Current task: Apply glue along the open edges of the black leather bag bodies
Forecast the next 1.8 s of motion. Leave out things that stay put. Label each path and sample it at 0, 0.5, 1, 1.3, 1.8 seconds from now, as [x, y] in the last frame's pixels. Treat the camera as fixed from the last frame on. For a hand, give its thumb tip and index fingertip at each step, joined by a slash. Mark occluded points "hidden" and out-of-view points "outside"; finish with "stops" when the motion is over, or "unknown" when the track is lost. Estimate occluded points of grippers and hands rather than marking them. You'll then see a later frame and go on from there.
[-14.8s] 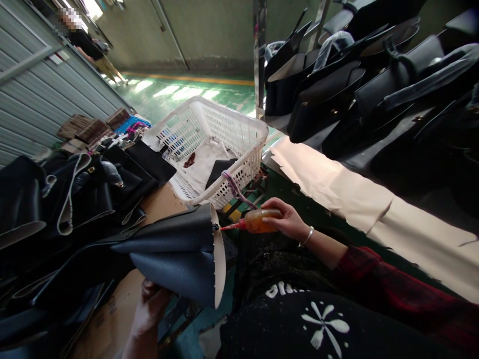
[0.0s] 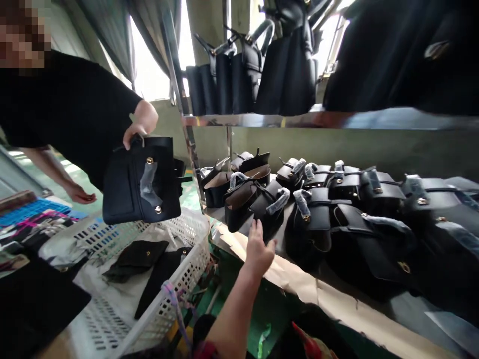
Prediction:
amber glue bottle with red nozzle: hidden hidden [254, 291] [179, 234] [165, 344]
black leather bag with gold clasp and wrapped handles: [142, 182] [120, 228] [42, 344] outside outside
left hand: [279, 245]/[266, 224] [133, 225]/[82, 205] outside unknown

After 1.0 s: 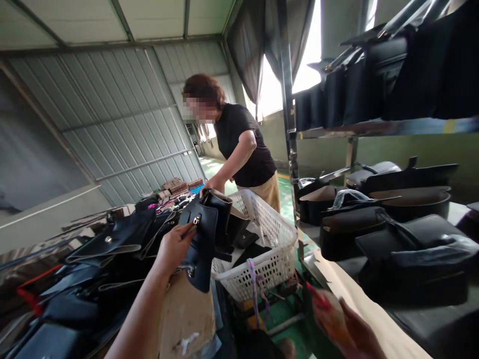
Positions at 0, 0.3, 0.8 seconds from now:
amber glue bottle with red nozzle: [328, 314] [263, 220] [242, 278]
black leather bag with gold clasp and wrapped handles: [204, 235] [178, 243] [168, 281]
left hand: [195, 228]/[196, 223] [174, 238]/[177, 232] [154, 300]/[168, 295]
right hand: [329, 287]/[317, 286] [270, 217]/[264, 216] [244, 269]/[239, 269]

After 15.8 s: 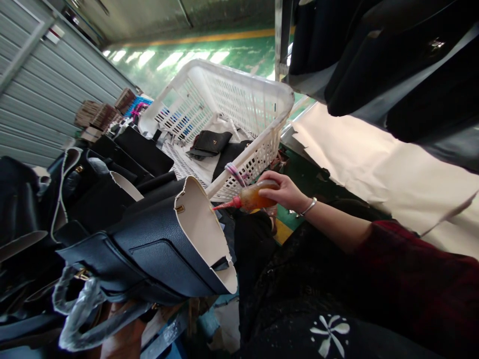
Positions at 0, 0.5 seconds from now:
amber glue bottle with red nozzle: [255, 196] [255, 209]
right hand: [256, 193]/[260, 186] [257, 205]/[259, 199]

